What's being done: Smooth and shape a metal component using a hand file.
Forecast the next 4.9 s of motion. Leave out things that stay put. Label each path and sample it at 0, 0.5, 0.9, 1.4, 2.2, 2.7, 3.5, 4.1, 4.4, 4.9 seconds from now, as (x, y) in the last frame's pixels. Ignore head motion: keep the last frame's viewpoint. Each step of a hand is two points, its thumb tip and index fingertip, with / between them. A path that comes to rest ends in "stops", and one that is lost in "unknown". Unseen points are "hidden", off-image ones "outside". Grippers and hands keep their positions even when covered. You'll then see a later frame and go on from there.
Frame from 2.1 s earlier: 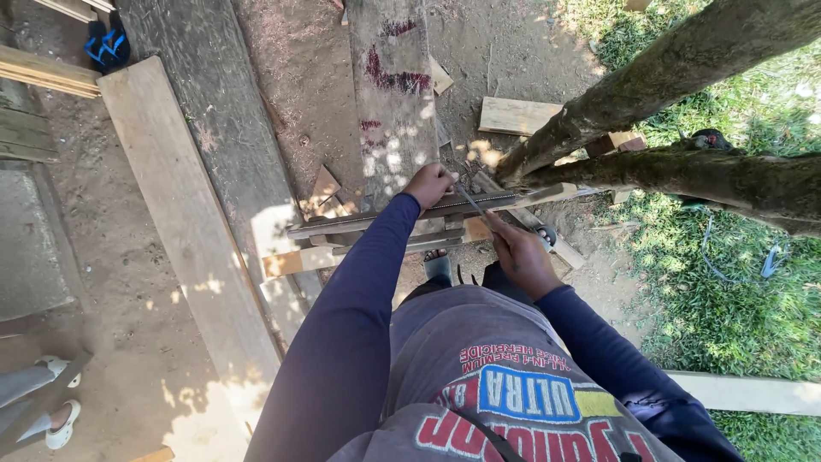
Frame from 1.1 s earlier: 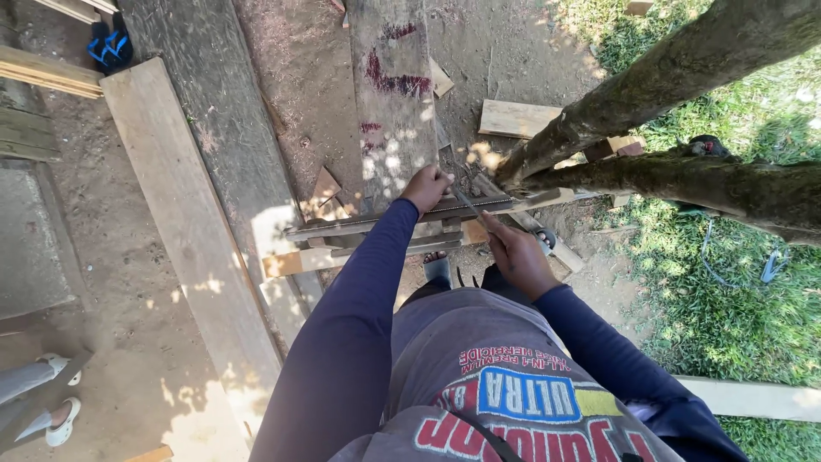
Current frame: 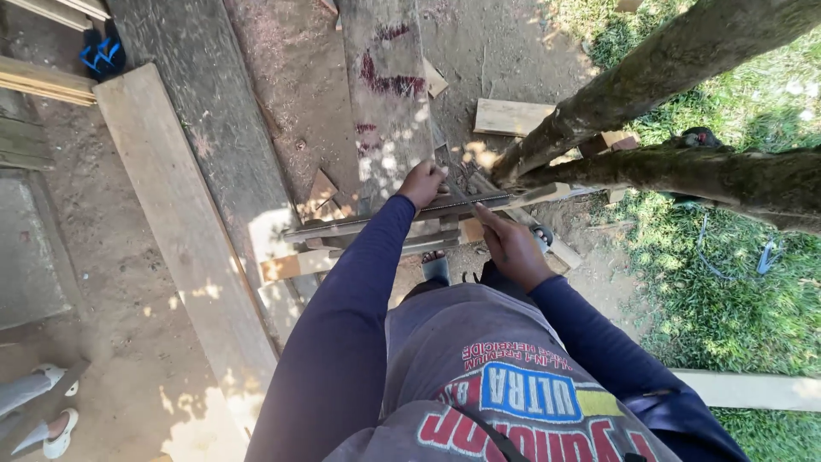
metal hand file: (467, 200) (469, 204) (469, 208) (462, 205) (464, 202) (464, 204) (458, 197) (466, 204) (478, 220) (469, 205)
left hand: (447, 169)/(443, 177) (452, 174)/(444, 182) (452, 182)/(445, 189) (443, 179)/(436, 186) (442, 178)/(438, 181) (446, 177)/(438, 184) (435, 171)/(430, 173) (450, 178)/(438, 179) (463, 193)/(449, 193) (450, 177)/(441, 178)
right hand: (486, 232)/(477, 203) (485, 235)/(481, 209) (493, 244)/(482, 212) (484, 237)/(474, 210) (483, 230)/(472, 206) (484, 232)/(477, 208) (480, 224)/(469, 199) (485, 235)/(479, 210) (495, 257)/(492, 230) (487, 237)/(483, 212)

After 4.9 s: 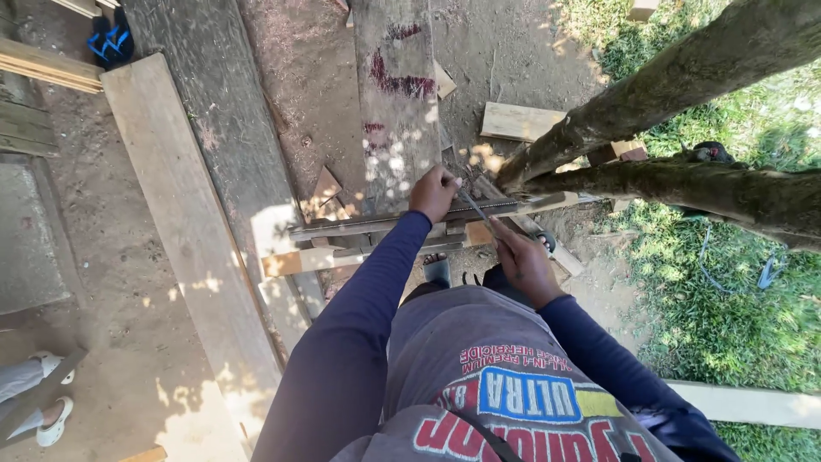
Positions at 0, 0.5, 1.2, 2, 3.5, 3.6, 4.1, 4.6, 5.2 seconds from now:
right hand: (496, 244)/(493, 218) (497, 249)/(495, 222) (498, 245)/(495, 218) (499, 256)/(498, 231) (498, 252)/(496, 226) (498, 253)/(496, 228) (501, 260)/(499, 236) (492, 237)/(487, 212) (494, 251)/(492, 224)

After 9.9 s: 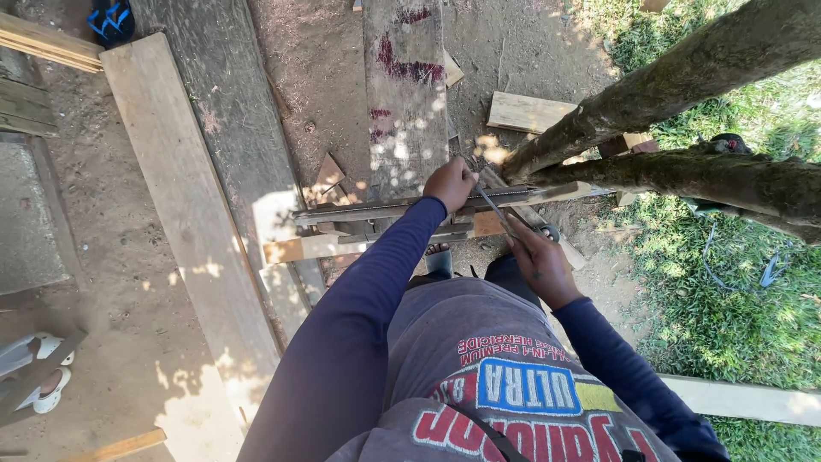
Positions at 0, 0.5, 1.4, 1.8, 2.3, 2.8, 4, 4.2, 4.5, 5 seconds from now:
metal hand file: (494, 209) (483, 196) (485, 194) (484, 195) (491, 196) (486, 199) (488, 206) (482, 197) (483, 198) (490, 208)
left hand: (477, 175)/(464, 178) (464, 168)/(456, 171) (464, 167)/(455, 167) (466, 166)/(454, 166) (469, 162)/(457, 161) (465, 168)/(455, 171) (470, 175)/(457, 178) (462, 165)/(451, 167) (464, 168)/(454, 171) (472, 182)/(457, 184)
right hand: (510, 242)/(510, 215) (504, 229)/(499, 204) (505, 225)/(499, 200) (503, 229)/(500, 200) (511, 227)/(506, 201) (506, 230)/(502, 204) (506, 239)/(501, 212) (500, 227)/(497, 201) (502, 229)/(497, 202) (510, 243)/(506, 218)

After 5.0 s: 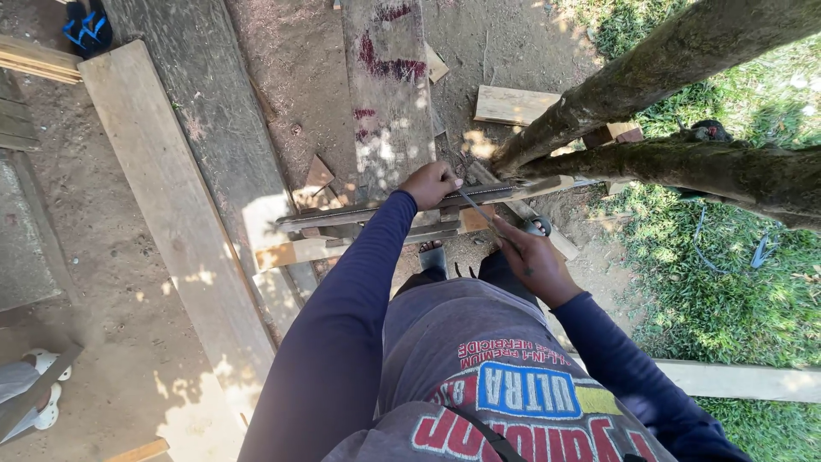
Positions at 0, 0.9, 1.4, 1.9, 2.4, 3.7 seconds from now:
metal hand file: (480, 209) (474, 203) (459, 183) (468, 188) (468, 194) (485, 217)
left hand: (462, 183)/(447, 185) (455, 178)/(446, 182) (436, 161)/(432, 162) (447, 164)/(441, 169) (448, 167)/(444, 170) (472, 191)/(457, 190)
right hand: (500, 244)/(495, 219) (499, 236)/(490, 208) (481, 211)/(472, 185) (488, 218)/(479, 192) (487, 224)/(480, 196) (505, 252)/(500, 227)

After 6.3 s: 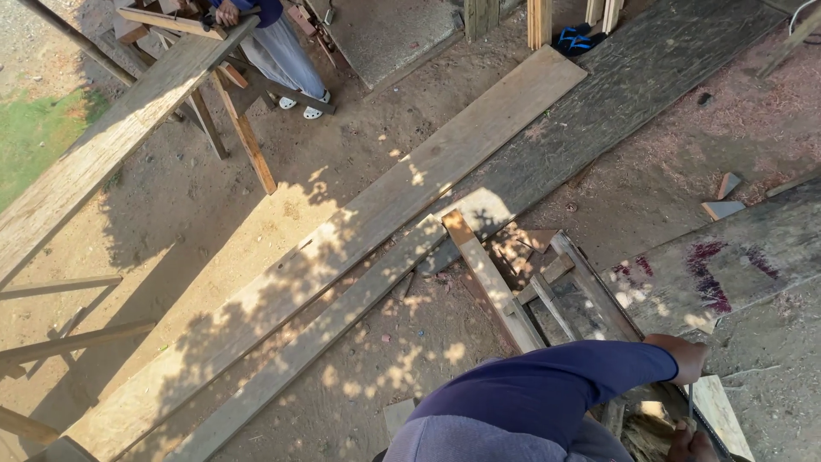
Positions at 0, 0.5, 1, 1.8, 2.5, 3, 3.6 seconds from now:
metal hand file: (690, 408) (705, 403) (715, 407) (673, 452) (659, 436) stops
left hand: (689, 367)/(700, 356) (713, 367)/(710, 354) (709, 360)/(714, 345) (679, 418)/(672, 406) (663, 394)/(662, 381) (668, 408)/(660, 395) (667, 406)/(657, 391)

